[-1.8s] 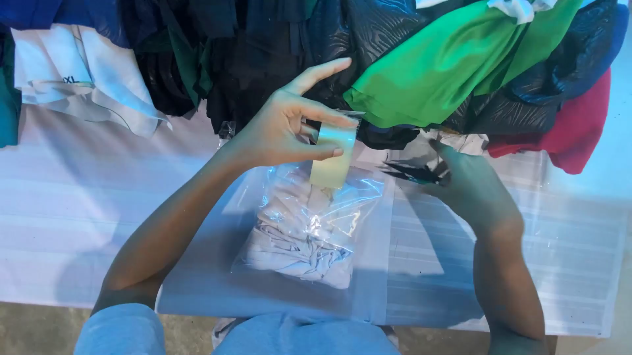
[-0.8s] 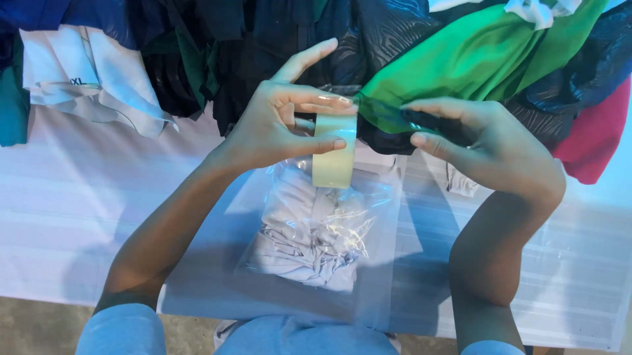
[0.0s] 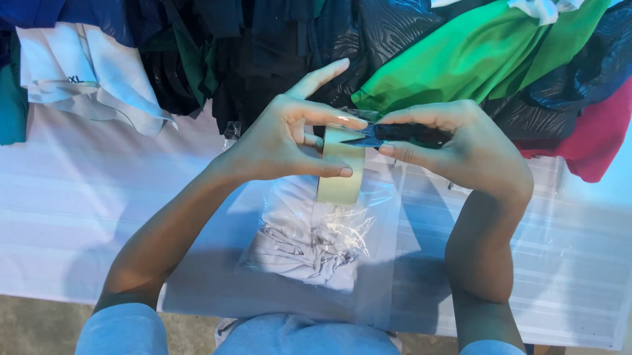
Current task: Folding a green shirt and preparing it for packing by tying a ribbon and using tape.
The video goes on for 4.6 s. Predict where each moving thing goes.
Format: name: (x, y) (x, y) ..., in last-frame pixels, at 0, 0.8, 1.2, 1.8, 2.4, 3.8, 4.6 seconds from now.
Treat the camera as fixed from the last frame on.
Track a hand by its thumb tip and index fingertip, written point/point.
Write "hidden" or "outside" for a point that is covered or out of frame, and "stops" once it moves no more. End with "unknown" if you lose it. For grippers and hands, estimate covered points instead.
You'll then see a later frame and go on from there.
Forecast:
roll of clear tape with red core: (341, 168) (338, 167) (335, 172) (338, 168) (337, 166) (340, 158) (336, 154)
black thread snips: (393, 136) (384, 129) (406, 128) (396, 164) (401, 160) stops
short strip of clear tape: hidden hidden (354, 89) (347, 78) (352, 80) (346, 78) (344, 82)
left hand: (350, 172)/(366, 126) (349, 161)/(362, 114) (350, 169)/(364, 93) (349, 175)/(361, 81) (349, 183)/(363, 84) (340, 169)/(359, 84) (339, 170)/(355, 85)
right hand: (385, 155)/(377, 126) (379, 144)/(375, 123) (402, 152)/(396, 125) (399, 173)/(395, 153) (364, 165)/(363, 153) (359, 150)/(358, 136) (358, 158)/(364, 165)

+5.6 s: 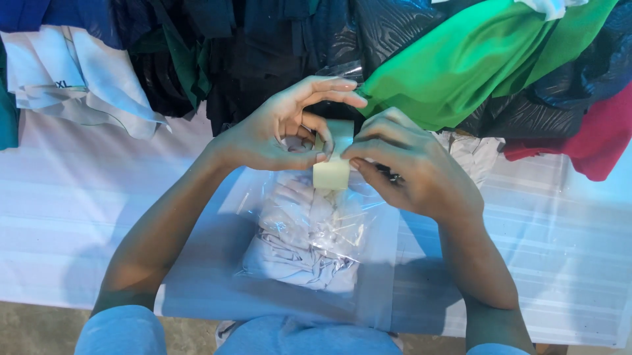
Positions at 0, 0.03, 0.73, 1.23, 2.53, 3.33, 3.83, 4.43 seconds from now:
roll of clear tape with red core: (332, 156) (332, 156) (335, 152) (336, 149) (437, 168) (465, 162) (470, 161) (486, 168)
short strip of clear tape: (342, 76) (342, 76) (340, 78) (339, 78) (332, 85) (422, 135) (498, 139) (466, 165)
left hand: (329, 157)/(355, 89) (328, 158)/(355, 90) (334, 161)/(351, 88) (333, 159)/(349, 91) (338, 133)/(339, 87) (393, 180)/(429, 135) (468, 220)/(514, 141) (432, 200)/(480, 165)
right hand: (351, 162)/(347, 155) (350, 164)/(347, 160) (344, 156)/(338, 152) (335, 162)/(348, 163) (483, 167)/(488, 164) (499, 141)/(500, 148) (518, 136)/(517, 148) (518, 136)/(516, 145)

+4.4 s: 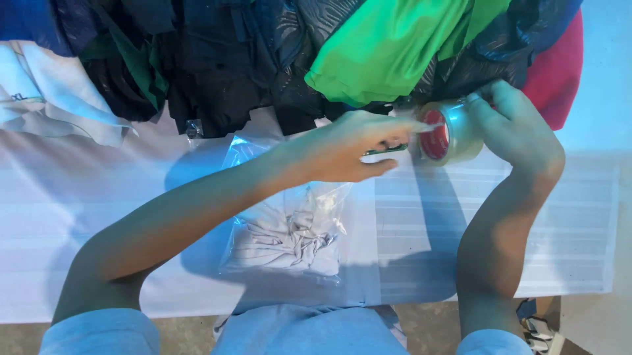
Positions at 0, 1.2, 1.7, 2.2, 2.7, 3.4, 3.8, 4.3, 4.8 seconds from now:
roll of clear tape with red core: (449, 132) (437, 139) stops
clear plastic bag with folded white garment: (286, 217) (292, 219) (286, 226) (286, 226) (286, 226) (286, 226) (289, 225) (274, 156) (274, 159)
short strip of clear tape: (420, 126) (279, 215) (293, 221) (293, 219) (293, 238) (290, 247) (293, 240) (285, 164) (285, 171)
left hand: (396, 165)/(431, 124) (275, 245)/(284, 219) (273, 223)/(293, 222) (277, 227)/(290, 220) (278, 225)/(283, 215) (272, 239)/(267, 242) (266, 178)/(263, 168) (258, 96)/(246, 78) (262, 166)/(256, 170)
right hand: (472, 97)/(474, 106) (332, 244)/(330, 230) (306, 241)/(289, 215) (294, 227)/(289, 230) (302, 239)/(302, 236) (299, 236)/(297, 236) (300, 234)/(299, 233) (292, 165)/(296, 165) (298, 167)/(294, 165)

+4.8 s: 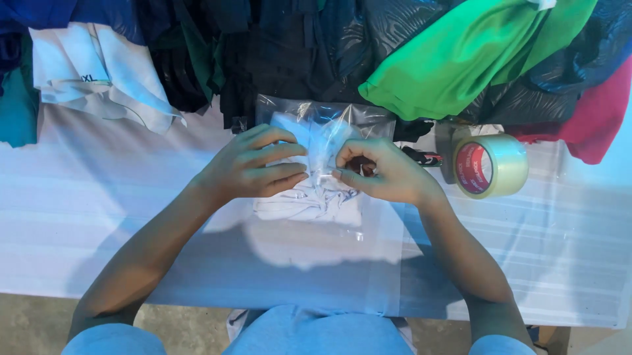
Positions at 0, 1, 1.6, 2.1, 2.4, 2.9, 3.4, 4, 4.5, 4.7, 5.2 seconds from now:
clear plastic bag with folded white garment: (318, 163) (317, 172) (316, 173) (315, 175) (317, 174) (312, 179) (310, 181) (304, 182) (303, 198) (303, 202) (311, 198)
short strip of clear tape: (325, 176) (312, 186) (325, 171) hidden hidden hidden hidden hidden hidden hidden hidden
left hand: (305, 168)/(299, 172) (305, 206)/(297, 196) (310, 212)/(302, 197) (291, 228)/(300, 201) (318, 194)/(327, 149) (321, 203)/(332, 154) (314, 203)/(330, 152) (268, 154)/(282, 128) (275, 160)/(289, 130) (278, 161)/(292, 139) (351, 212)/(354, 145)
right hand: (339, 173)/(334, 170) (320, 187)/(318, 184) (336, 165)/(349, 145) (332, 193)/(330, 192) (307, 214)/(312, 202) (326, 179)/(323, 141) (327, 168)/(340, 117) (345, 159)/(341, 122) (345, 179)/(351, 146) (346, 180)/(350, 160) (348, 187)/(361, 140)

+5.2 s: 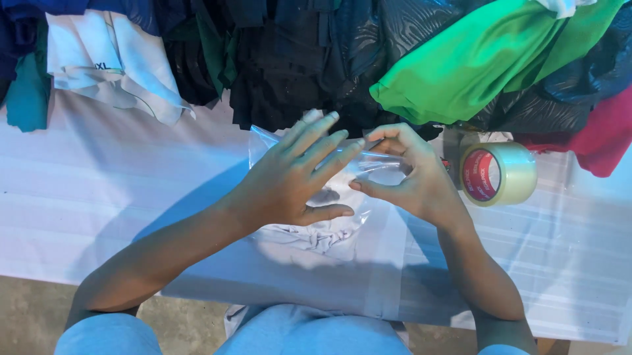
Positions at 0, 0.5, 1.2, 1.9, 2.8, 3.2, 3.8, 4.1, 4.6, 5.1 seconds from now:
clear plastic bag with folded white garment: (316, 197) (336, 226) (311, 236) (327, 175) (281, 178) (273, 167) (162, 184) (130, 175) (130, 183) (124, 185)
left hand: (356, 213)/(362, 146) (353, 247)/(357, 209) (292, 215)/(295, 202) (254, 143)/(313, 138) (253, 171)/(242, 131) (246, 160)/(226, 137) (112, 150)/(51, 109) (79, 136)/(40, 100) (115, 137)/(98, 93) (112, 134)/(100, 92)
right hand: (354, 187)/(369, 141) (365, 146)/(348, 142) (345, 159)/(340, 120) (397, 125)/(383, 101) (383, 147)/(367, 148) (329, 151)/(324, 161) (188, 166)/(222, 170) (147, 181)/(139, 128) (125, 185)/(125, 142) (122, 182)/(119, 139)

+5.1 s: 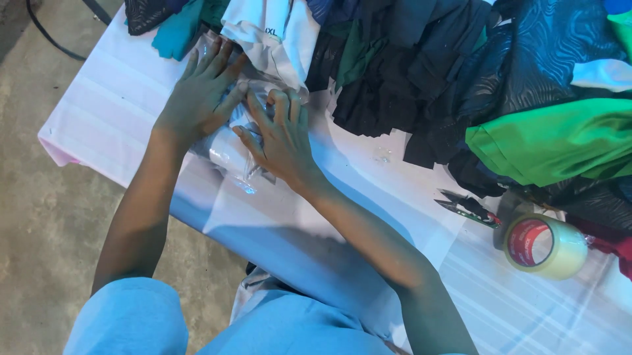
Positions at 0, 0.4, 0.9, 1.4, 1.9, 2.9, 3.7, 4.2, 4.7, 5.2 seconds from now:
clear plastic bag with folded white garment: (235, 130) (246, 124) (245, 113) stops
left hand: (246, 86)/(248, 50) (252, 80)/(242, 59) (388, 160)/(382, 161) (405, 157)/(410, 147) (381, 157)/(383, 154) (380, 161)/(386, 161) (396, 146)/(399, 147) (399, 151)/(405, 145) (397, 174)/(402, 172) (483, 193)/(490, 192)
right hand: (237, 127)/(249, 92) (330, 125)/(320, 98) (420, 154)/(426, 155) (410, 156)/(413, 150) (408, 160)/(407, 158) (404, 163)/(405, 162) (400, 165)/(401, 161) (433, 157)/(432, 177) outside/(602, 221) outside

